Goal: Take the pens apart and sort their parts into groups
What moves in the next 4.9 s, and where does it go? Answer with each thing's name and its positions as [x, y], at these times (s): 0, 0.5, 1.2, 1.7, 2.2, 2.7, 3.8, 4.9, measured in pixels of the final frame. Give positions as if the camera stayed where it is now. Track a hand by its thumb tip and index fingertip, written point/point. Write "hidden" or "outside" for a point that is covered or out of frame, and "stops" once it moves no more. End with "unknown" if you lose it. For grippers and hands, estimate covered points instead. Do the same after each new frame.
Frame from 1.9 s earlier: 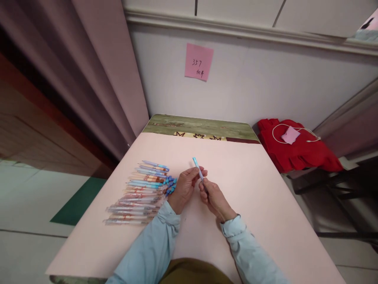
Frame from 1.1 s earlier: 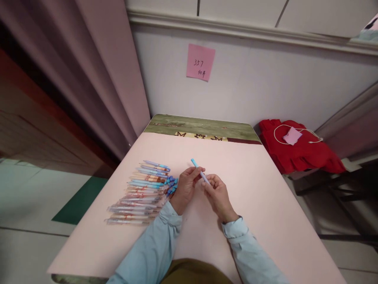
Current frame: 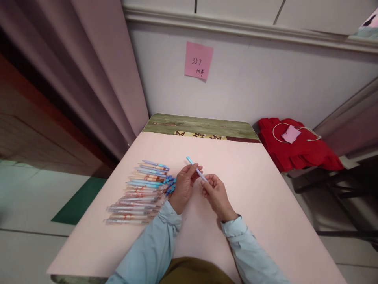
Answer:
light blue pen upper barrel: [191, 162] [183, 160] [174, 157] [156, 171] [183, 179] [192, 177] [190, 164] [197, 155]
lavender pen lower barrel: [203, 177] [202, 175] [205, 177] [208, 182] [206, 181] [204, 179] [204, 179] [203, 156]
left hand: [197, 165]/[196, 166] [190, 163]/[190, 163] [179, 159]/[180, 159] [148, 165]/[148, 166] [189, 185]/[184, 179] [196, 183]/[193, 182] [192, 171]/[189, 168] [198, 161]/[195, 159]
right hand: [203, 179]/[204, 181] [207, 177]/[205, 180] [209, 178]/[208, 178] [190, 195]/[189, 190] [206, 182]/[206, 178] [208, 181]/[208, 180] [209, 183]/[208, 181] [205, 159]/[206, 162]

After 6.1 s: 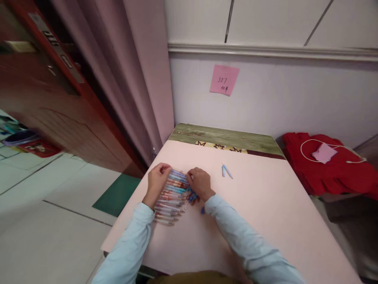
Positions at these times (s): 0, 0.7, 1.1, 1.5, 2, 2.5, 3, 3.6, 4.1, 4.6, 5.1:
orange pen upper barrel: hidden [214, 165] [214, 170] [210, 167] [214, 168] [216, 168] [216, 168] [212, 166] [210, 164] [199, 157] [203, 163]
peach pen lower barrel: hidden [230, 180] [233, 186] [227, 180] [234, 182] [238, 181] [236, 182] [232, 182] [232, 181] [235, 175] [224, 168]
left hand: [171, 168]/[171, 168] [221, 175]/[220, 175] [219, 176]/[220, 180] [218, 173]/[218, 177] [217, 172]/[220, 173] [221, 174]/[223, 180] [223, 174]/[223, 178] [220, 171]/[219, 176] [217, 169]/[216, 172] [206, 161]/[203, 164] [209, 167]/[205, 169]
right hand: [188, 175]/[189, 176] [222, 182]/[213, 188] [221, 186]/[214, 195] [219, 182]/[212, 189] [224, 183]/[217, 191] [225, 185]/[224, 198] [221, 185]/[218, 193] [224, 182]/[215, 191] [221, 187]/[220, 190] [230, 181]/[226, 184] [223, 173]/[223, 176]

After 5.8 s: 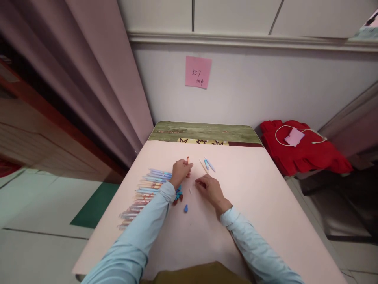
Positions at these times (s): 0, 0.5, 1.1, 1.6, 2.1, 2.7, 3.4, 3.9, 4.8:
orange pen upper barrel: [188, 161] [191, 169] [195, 170] [191, 168] [196, 175] [176, 169] [184, 173] stops
tiny metal spring: [198, 183] [205, 173] [205, 172] [200, 174] [198, 178] hidden hidden hidden hidden
small white plastic pen insert: [190, 191] [190, 191] [190, 191] [190, 191] [190, 191] [190, 191] [194, 182] [197, 175] hidden
left hand: [194, 165]/[191, 166] [195, 174]/[194, 174] [199, 175]/[197, 173] [194, 170]/[195, 169] [199, 175]/[198, 175] [177, 170]/[176, 166] [193, 177]/[190, 176] [187, 175]/[186, 174] [183, 176]/[182, 176]
right hand: [199, 183]/[196, 183] [205, 174]/[205, 175] [207, 173]/[207, 173] [204, 177]/[202, 178] [202, 178]/[200, 179] [202, 187]/[200, 188] [190, 192]/[189, 193] [200, 175]/[200, 176] [207, 175]/[205, 175]

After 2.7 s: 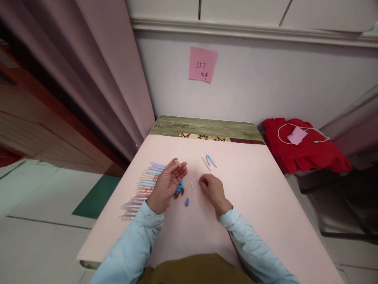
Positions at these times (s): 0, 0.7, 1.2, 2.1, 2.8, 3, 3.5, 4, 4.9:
orange pen upper barrel: [178, 163] [187, 167] [187, 169] [186, 169] [187, 170] [189, 172] [189, 173] [191, 176] [191, 164]
small white plastic pen insert: [191, 185] [196, 177] [199, 170] hidden hidden hidden hidden hidden hidden
left hand: [180, 164]/[178, 160] [196, 172]/[192, 170] [189, 170]/[189, 169] [185, 170]/[184, 170] [189, 170]/[188, 170] [191, 173]/[191, 173] [190, 172]/[190, 172] [195, 177]/[193, 177] [178, 176]/[176, 175]
right hand: [203, 182]/[201, 182] [191, 186]/[190, 187] [202, 169]/[202, 170] [209, 170]/[206, 170] [201, 170]/[197, 171] [199, 172]/[196, 173] [200, 175]/[199, 171] [199, 179]/[196, 178] [197, 165]/[197, 165]

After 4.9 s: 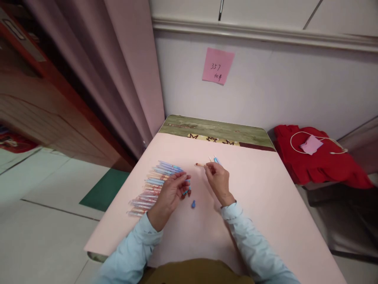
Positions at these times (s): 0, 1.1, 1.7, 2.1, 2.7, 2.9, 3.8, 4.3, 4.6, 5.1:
orange pen upper barrel: [200, 165] [170, 169] [191, 173] [195, 175] [197, 178] [197, 179] [200, 182] [200, 166] [200, 161] [206, 161]
left hand: [187, 176]/[185, 175] [166, 170]/[165, 168] [187, 173]/[187, 172] [192, 174]/[194, 174] [196, 178]/[194, 177] [197, 179]/[195, 178] [203, 181]/[201, 182] [204, 202]/[203, 203] [194, 201]/[192, 201] [189, 193]/[187, 193]
right hand: [206, 167]/[206, 167] [179, 202]/[178, 205] [205, 183]/[205, 181] [205, 182]/[205, 181] [203, 183]/[202, 183] [203, 183]/[202, 184] [207, 184]/[208, 187] [204, 167]/[204, 169] [205, 165]/[206, 167] [210, 166]/[212, 166]

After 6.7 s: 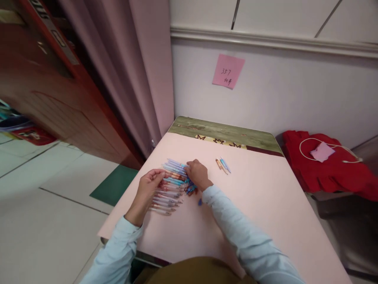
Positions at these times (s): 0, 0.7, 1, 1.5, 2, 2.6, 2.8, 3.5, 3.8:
blue and lavender pen: [176, 163] [176, 163] [183, 158] [190, 152] [203, 156] [205, 187] [211, 194] [233, 212] [235, 213]
small blue pen cap: hidden [189, 166] [197, 168] [207, 173] [215, 181] [219, 188] [221, 188] [231, 185] [233, 185]
left hand: [167, 172]/[166, 173] [169, 170]/[168, 170] [174, 162]/[179, 158] [188, 150]/[192, 151] [202, 158]/[201, 157] [206, 181]/[201, 178] [209, 187]/[205, 184] [226, 205]/[225, 201] [227, 206]/[226, 201]
right hand: [187, 168]/[188, 167] [188, 166]/[188, 166] [196, 169]/[196, 167] [205, 174]/[204, 172] [216, 181]/[213, 179] [221, 190]/[218, 188] [222, 187]/[221, 185] [234, 186]/[231, 183] [235, 187]/[232, 182]

